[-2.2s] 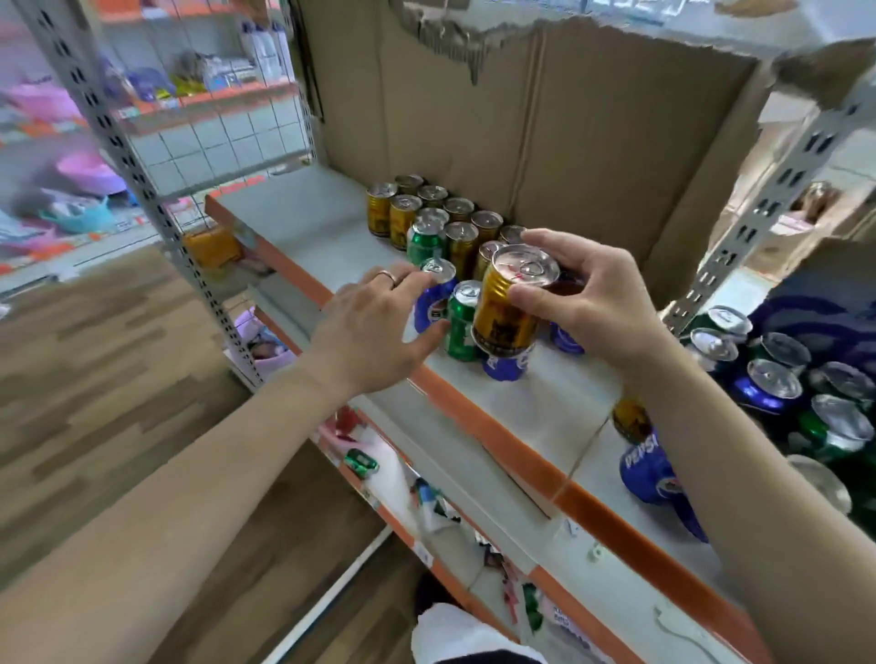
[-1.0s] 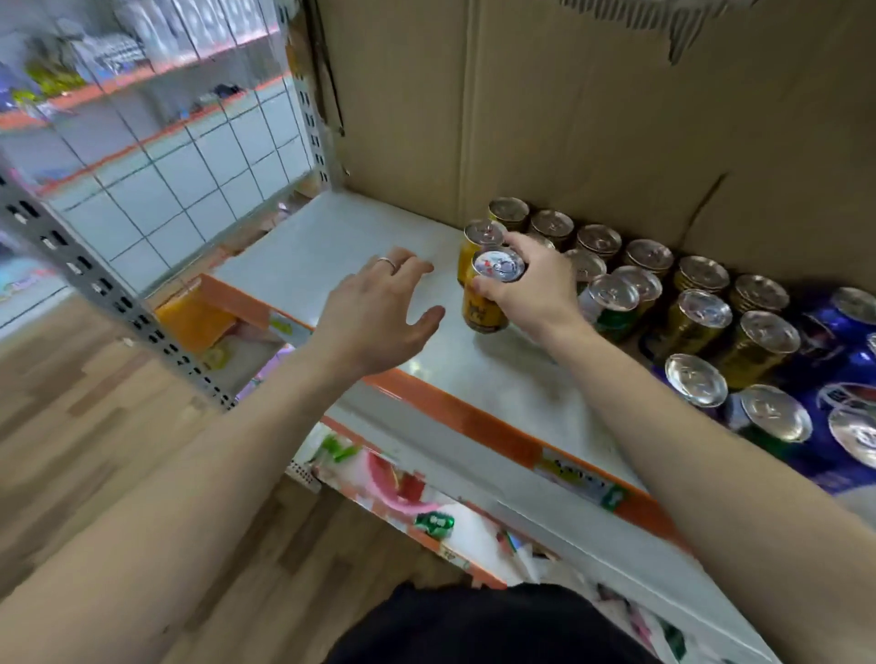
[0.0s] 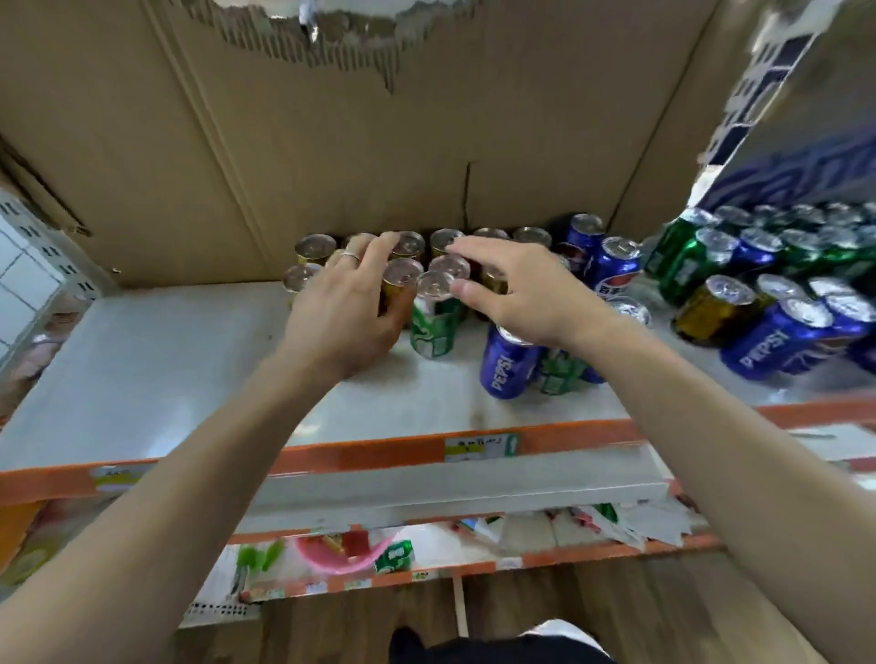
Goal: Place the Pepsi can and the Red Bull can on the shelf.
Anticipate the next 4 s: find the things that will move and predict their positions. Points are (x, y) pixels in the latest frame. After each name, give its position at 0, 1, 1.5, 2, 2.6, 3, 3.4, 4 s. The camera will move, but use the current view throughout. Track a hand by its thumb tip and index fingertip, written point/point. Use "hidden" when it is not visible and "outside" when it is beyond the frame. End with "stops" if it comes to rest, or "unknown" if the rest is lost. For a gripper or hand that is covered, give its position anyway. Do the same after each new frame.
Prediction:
left hand: (410, 282)/(391, 236) outside outside outside outside outside outside outside
right hand: (453, 284)/(448, 244) outside outside outside outside outside outside outside

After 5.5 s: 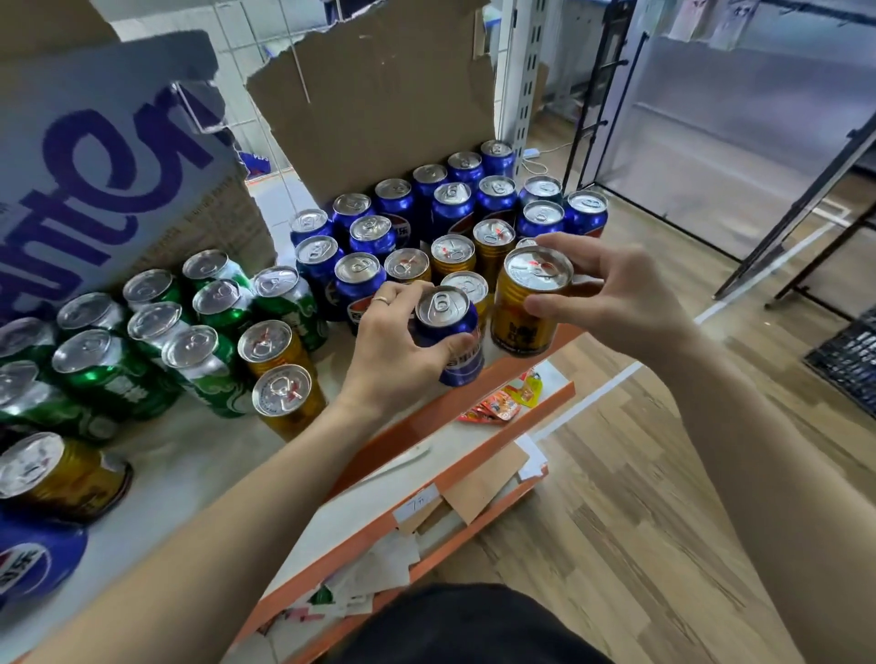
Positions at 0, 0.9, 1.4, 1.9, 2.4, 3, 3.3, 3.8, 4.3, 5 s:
gold Red Bull can: (528, 300) (680, 255) (660, 224) (643, 227) (620, 216) (107, 600) outside hidden hidden outside
blue Pepsi can: (449, 334) (591, 251) (587, 247) (569, 267) (529, 281) stops
left hand: (467, 338)/(435, 287) (622, 255)/(594, 198) (627, 252)/(588, 207) (606, 264)/(561, 233) (554, 257)/(501, 231) outside unknown
right hand: (527, 306)/(539, 237) (678, 258)/(706, 195) (667, 230)/(665, 173) (653, 230)/(641, 177) (629, 211)/(607, 153) (89, 659)/(24, 510) outside unknown

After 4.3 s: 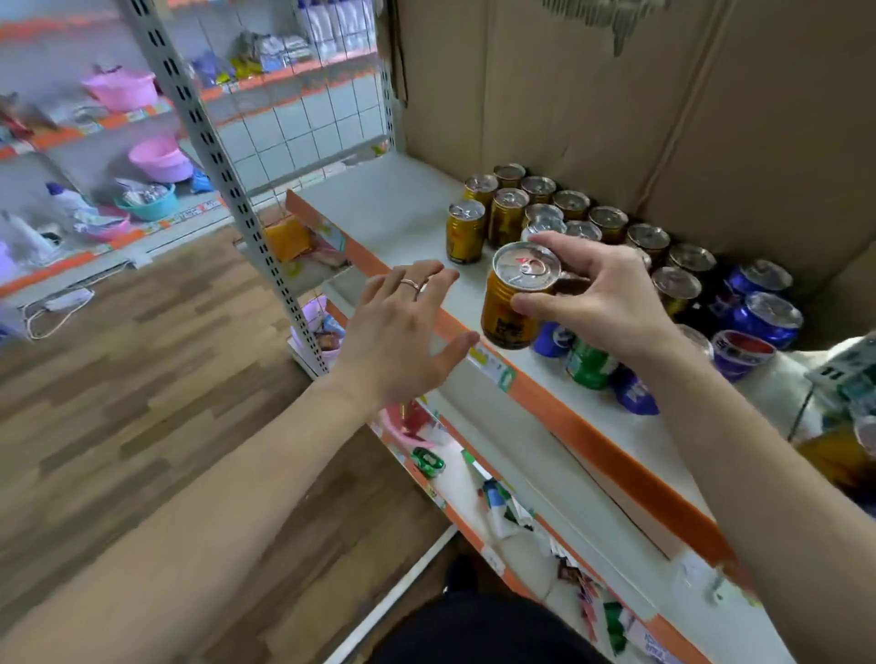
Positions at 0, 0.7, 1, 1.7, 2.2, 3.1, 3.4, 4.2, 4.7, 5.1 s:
gold Red Bull can: (517, 294) (457, 243) (458, 254) stops
left hand: (472, 332)/(445, 279) (421, 247)/(423, 223) (408, 247)/(422, 220) (429, 233)/(454, 204) (626, 455)/(676, 392) outside outside outside unknown
right hand: (512, 303)/(532, 232) (445, 246)/(460, 211) (440, 255)/(465, 228) (456, 225)/(500, 202) (743, 530)/(848, 502) outside outside outside unknown

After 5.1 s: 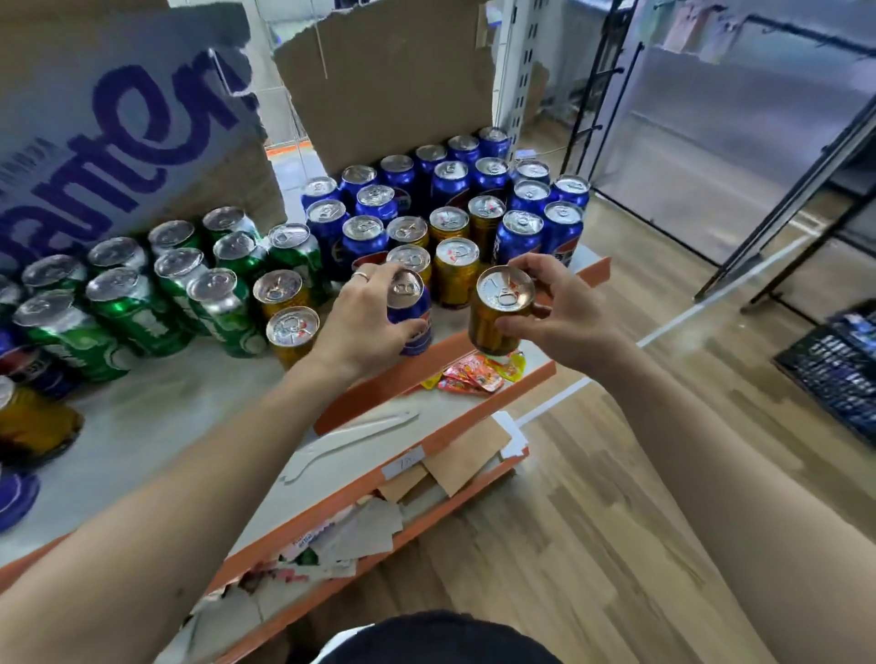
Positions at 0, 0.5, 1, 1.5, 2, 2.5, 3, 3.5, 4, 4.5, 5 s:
gold Red Bull can: (500, 309) (478, 303) (366, 315) outside outside outside outside outside outside outside outside
left hand: (422, 325)/(396, 264) (431, 317)/(409, 261) (295, 342)/(268, 283) outside outside outside outside outside outside outside outside
right hand: (496, 327)/(506, 268) (474, 317)/(481, 264) (358, 324)/(366, 259) outside outside outside outside outside outside outside outside

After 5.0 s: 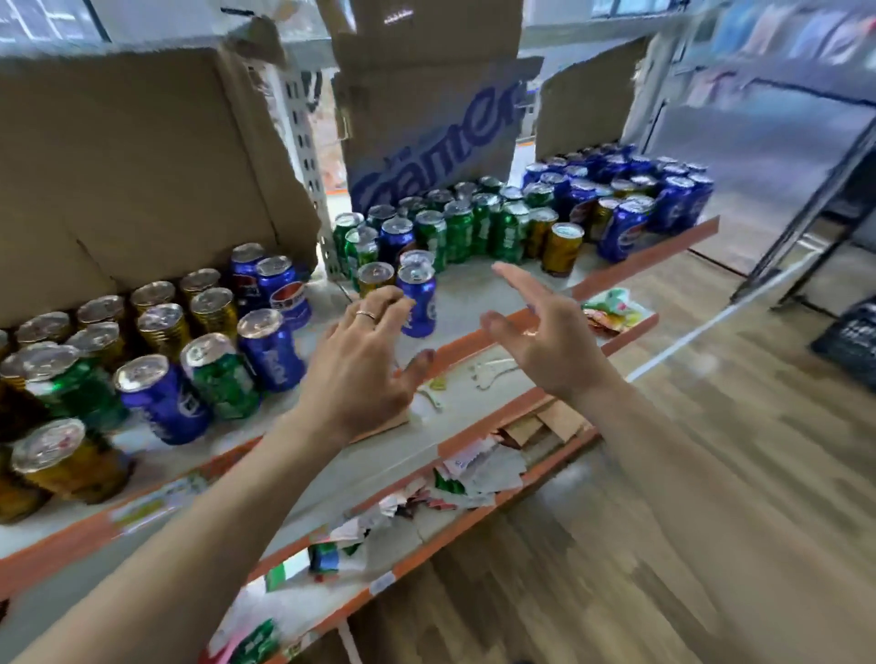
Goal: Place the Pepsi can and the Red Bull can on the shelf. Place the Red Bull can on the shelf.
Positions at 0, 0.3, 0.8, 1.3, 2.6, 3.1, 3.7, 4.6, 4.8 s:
gold Red Bull can: (604, 218) (604, 218) (604, 218) (604, 218) (603, 215) (620, 148) (554, 192) (325, 359) (282, 356)
gold Red Bull can: (638, 212) (638, 212) (638, 212) (638, 212) (639, 205) (660, 134) (586, 171) (392, 300) (361, 298)
left hand: (428, 353)/(404, 303) (600, 320)/(569, 278) (654, 262)/(634, 234) (635, 205)/(619, 184) (598, 207)/(618, 192) (631, 159)/(622, 127) (584, 181)/(526, 162) (358, 343)/(269, 312) (315, 342)/(233, 314)
right hand: (480, 314)/(495, 263) (653, 297)/(662, 258) (692, 255)/(702, 226) (672, 201)/(681, 174) (650, 205)/(637, 195) (664, 127)/(654, 105) (588, 163)/(565, 140) (387, 297)/(352, 242) (355, 294)/(322, 239)

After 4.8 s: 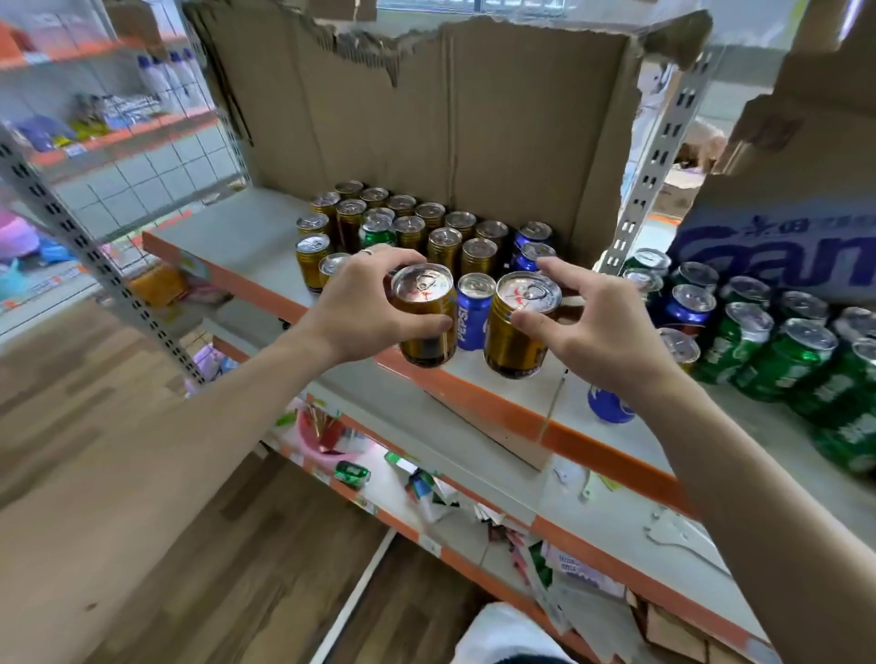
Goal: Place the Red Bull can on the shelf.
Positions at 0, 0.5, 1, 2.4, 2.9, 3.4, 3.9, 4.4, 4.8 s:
gold Red Bull can: (424, 314) (396, 231) (316, 187) (253, 212) (277, 243) stops
gold Red Bull can: (520, 323) (475, 224) (394, 181) (340, 220) (344, 231) (338, 229) (344, 235) stops
left hand: (448, 323)/(427, 260) (415, 234)/(395, 186) (332, 184)/(314, 151) (249, 220)/(270, 193) (274, 255)/(293, 221) (279, 261)/(280, 234) (294, 206)/(310, 195) (360, 222)/(383, 202) (472, 307)/(493, 281)
right hand: (512, 315)/(542, 251) (465, 214)/(487, 170) (380, 169)/(407, 121) (317, 212)/(343, 193) (324, 227)/(345, 206) (321, 223)/(332, 224) (321, 206)/(344, 191) (403, 237)/(436, 213) (529, 334)/(576, 307)

